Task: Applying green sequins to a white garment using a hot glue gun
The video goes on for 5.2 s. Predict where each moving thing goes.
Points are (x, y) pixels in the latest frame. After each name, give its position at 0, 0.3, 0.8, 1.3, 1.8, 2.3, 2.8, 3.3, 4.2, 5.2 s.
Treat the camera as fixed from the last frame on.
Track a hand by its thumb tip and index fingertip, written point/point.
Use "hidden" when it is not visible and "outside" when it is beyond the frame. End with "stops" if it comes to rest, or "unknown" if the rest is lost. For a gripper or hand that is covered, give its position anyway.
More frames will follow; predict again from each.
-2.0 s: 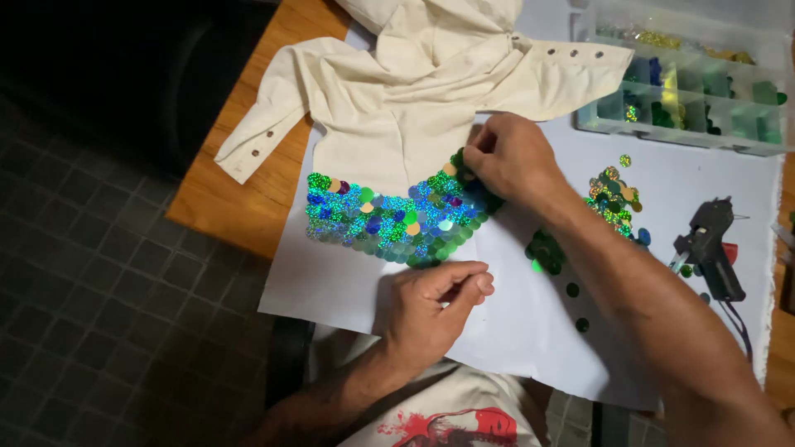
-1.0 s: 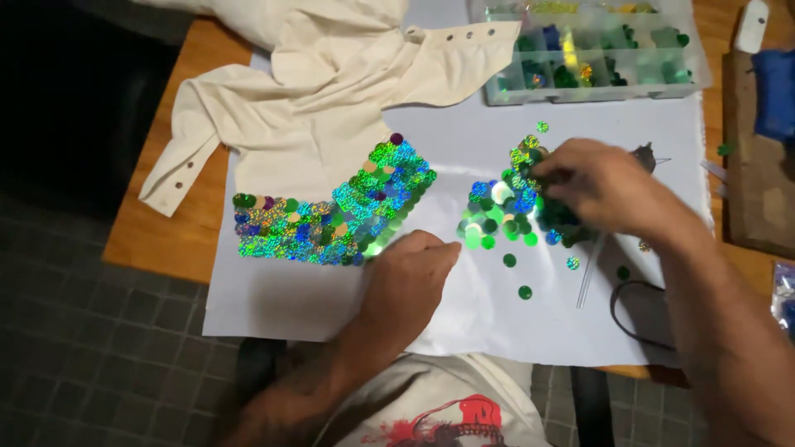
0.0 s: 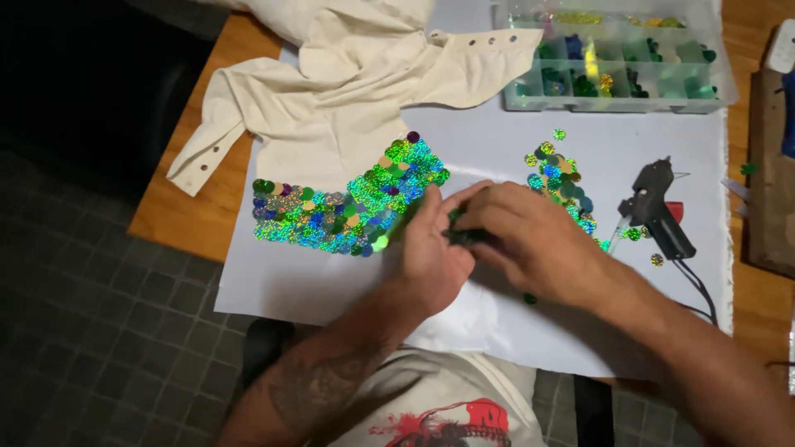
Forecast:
small handful of green sequins: (462, 232) (443, 237) (420, 240) (426, 237) (414, 248) (425, 249) (438, 246) (421, 263) (418, 269) (413, 265)
green glitter sequin: hidden hidden hidden hidden hidden (438, 229) (443, 222) (421, 146) (396, 139) hidden
left hand: (434, 186)/(486, 182) (383, 188)/(462, 194) (359, 193)/(442, 185) (369, 209)/(432, 202) (360, 210)/(422, 198) (412, 224)/(437, 208) (446, 235)/(448, 232) (443, 250)/(448, 243) (443, 255)/(453, 257) (439, 255)/(446, 255)
right hand: (468, 245)/(456, 228) (489, 221)/(478, 217) (429, 240)/(424, 230) (453, 206)/(461, 209) (417, 235)/(422, 227) (444, 231)/(448, 226) (443, 227)/(444, 226) (429, 144)/(435, 146) (401, 132)/(405, 134) (455, 106)/(468, 104)

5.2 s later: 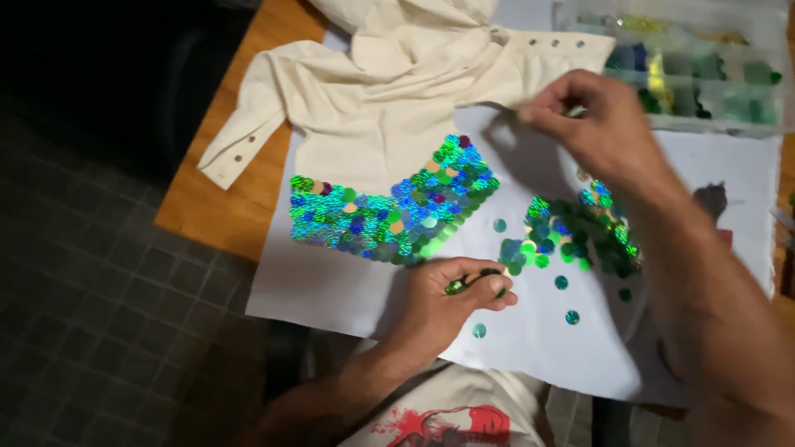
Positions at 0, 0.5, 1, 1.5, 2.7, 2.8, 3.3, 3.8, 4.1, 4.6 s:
small handful of green sequins: (470, 284) (473, 288) (473, 291) (473, 291) (484, 288) stops
turquoise holographic sequin: hidden hidden hidden hidden (515, 253) (516, 252) (530, 206) (499, 144) (479, 127) (469, 131)
left hand: (501, 277)/(506, 276) (496, 276)/(500, 283) (497, 279)/(501, 288) (498, 281)/(503, 287) (495, 275)/(503, 276) (492, 271)/(503, 270) (479, 262)/(501, 268) stops
right hand: (522, 114)/(537, 113) (653, 212)/(644, 196) (595, 217)/(598, 211) (598, 177)/(587, 156) (520, 255)/(522, 245) (524, 251)/(528, 248) (539, 202)/(539, 198) (497, 129)/(502, 133) (489, 126)/(478, 131) (482, 130)/(471, 111)

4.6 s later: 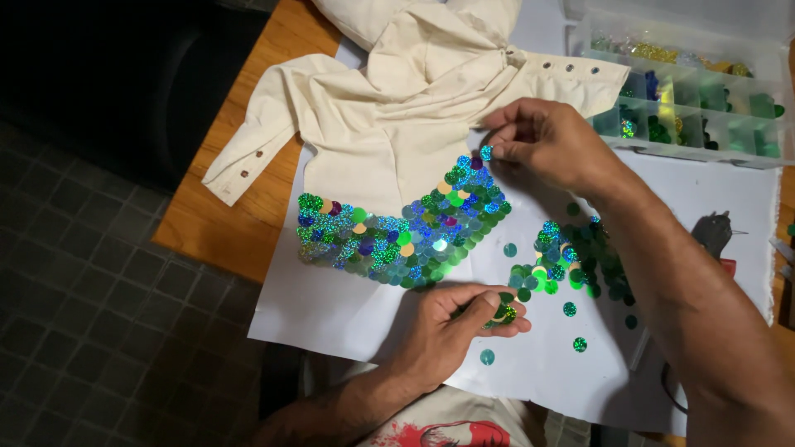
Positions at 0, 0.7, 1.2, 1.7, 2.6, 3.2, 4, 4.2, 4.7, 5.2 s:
pile of loose mixed sequins: (573, 258) (573, 258) (573, 258) (573, 258) (573, 258) (573, 258) (573, 258) (573, 258) (573, 258) (615, 251)
small handful of green sequins: (503, 310) (501, 310) (499, 311) (500, 312) (500, 309) (500, 303) (499, 294) (513, 274) hidden hidden
turquoise holographic sequin: (486, 153) (470, 156) stops
left hand: (496, 294)/(518, 299) (495, 293)/(516, 295) (495, 295)/(515, 295) (495, 295)/(516, 297) (496, 293)/(518, 296) (493, 285)/(513, 290) (497, 283)/(510, 276) (512, 274)/(516, 254) (619, 212)/(606, 246) (572, 231)/(579, 225)
right hand: (497, 152)/(486, 131) (478, 152)/(480, 122) (479, 151)/(471, 114) (511, 156)/(496, 149) (495, 158)/(471, 144) (509, 187)/(470, 152) (514, 191)/(470, 166) (611, 186)/(580, 149) (582, 374)/(538, 329) (514, 338)/(514, 263)

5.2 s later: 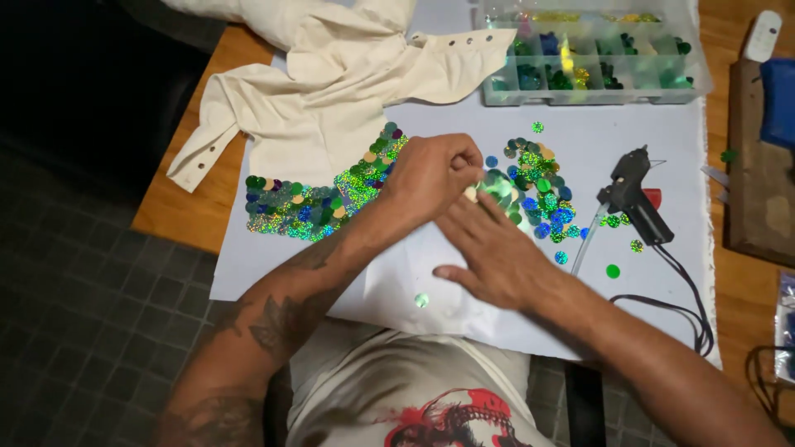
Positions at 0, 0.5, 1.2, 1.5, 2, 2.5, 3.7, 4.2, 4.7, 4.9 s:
pile of loose mixed sequins: (528, 192) (518, 184) (531, 173) (528, 170) (529, 167) (527, 175) (516, 180) (517, 169) (503, 162) (512, 161)
left hand: (476, 176)/(481, 169) (430, 308)/(440, 240) (535, 216)/(516, 154) (524, 164)/(522, 148) (513, 152)/(528, 111) (511, 161)/(529, 149) (447, 265)/(430, 262) (447, 196)/(449, 185) (470, 181)/(472, 172) (473, 170)/(475, 172)
right hand: (431, 274)/(428, 210) (596, 236)/(578, 192) (534, 199)/(534, 160) (536, 169)/(539, 166) (576, 167)/(567, 139) (542, 191)/(541, 181) (491, 304)/(498, 249) (478, 268)/(474, 225) (497, 181)/(503, 164) (502, 178)/(503, 169)

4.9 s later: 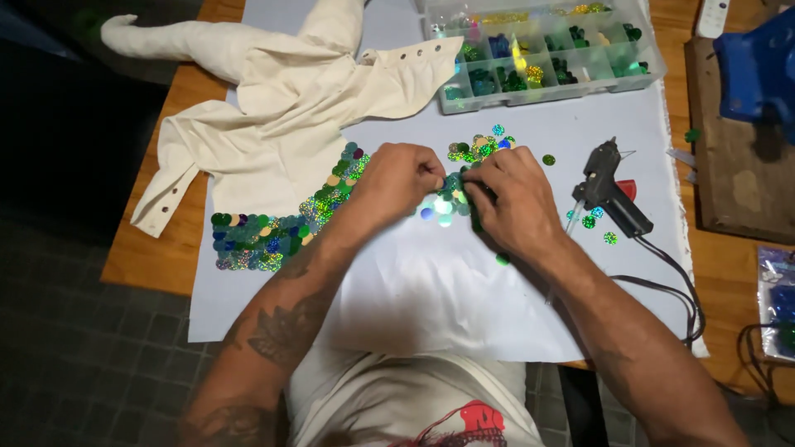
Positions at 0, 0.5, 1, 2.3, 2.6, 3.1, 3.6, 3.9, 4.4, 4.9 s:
dark blue sequin: (427, 212) (411, 219) (400, 265) stops
dark blue sequin: hidden (421, 217) (406, 253) stops
teal green sequin: hidden hidden hidden (422, 220) (442, 203) (453, 194) (389, 207) hidden hidden hidden
left hand: (437, 181)/(440, 182) (405, 212)/(407, 215) (388, 243)/(403, 237) (343, 173)/(374, 163) (439, 219)/(432, 186) (450, 200)/(449, 196) (371, 209)/(387, 204) (310, 207)/(334, 214) (368, 220)/(380, 222) (254, 269)/(237, 268)
right hand: (467, 185)/(466, 177) (434, 223)/(419, 221) (435, 248)/(410, 252) (431, 219)/(430, 207) (451, 201)/(451, 188) (461, 191)/(455, 194) (481, 170)/(484, 177) (479, 169)/(471, 147) (421, 220)/(409, 198) (475, 176)/(484, 172)

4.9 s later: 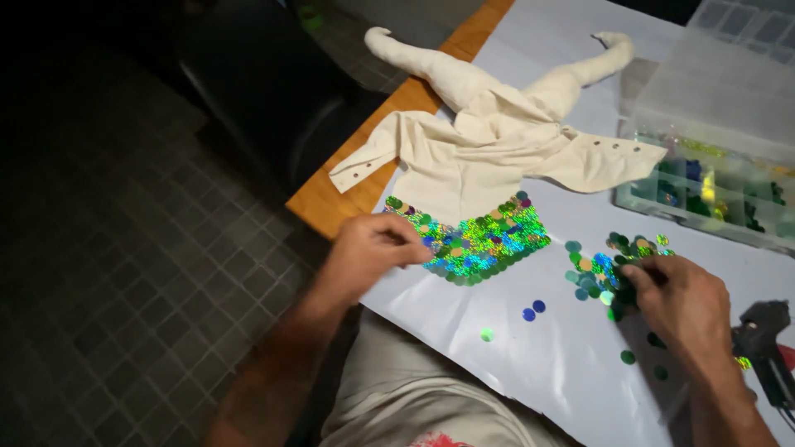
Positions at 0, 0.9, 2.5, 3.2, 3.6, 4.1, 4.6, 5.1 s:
left hand: (433, 255)/(420, 248) (512, 299)/(527, 293) (433, 296)/(434, 296) (445, 250)/(439, 220) (448, 252)/(443, 220) (463, 249)/(476, 233) (476, 240)/(481, 227) (423, 181)/(400, 162)
right hand: (628, 270)/(634, 270) (510, 309)/(498, 312) (740, 222)/(751, 179) (466, 254)/(473, 219) (462, 267)/(471, 216) (483, 264)/(508, 202) (483, 257)/(502, 204) (509, 191)/(539, 189)

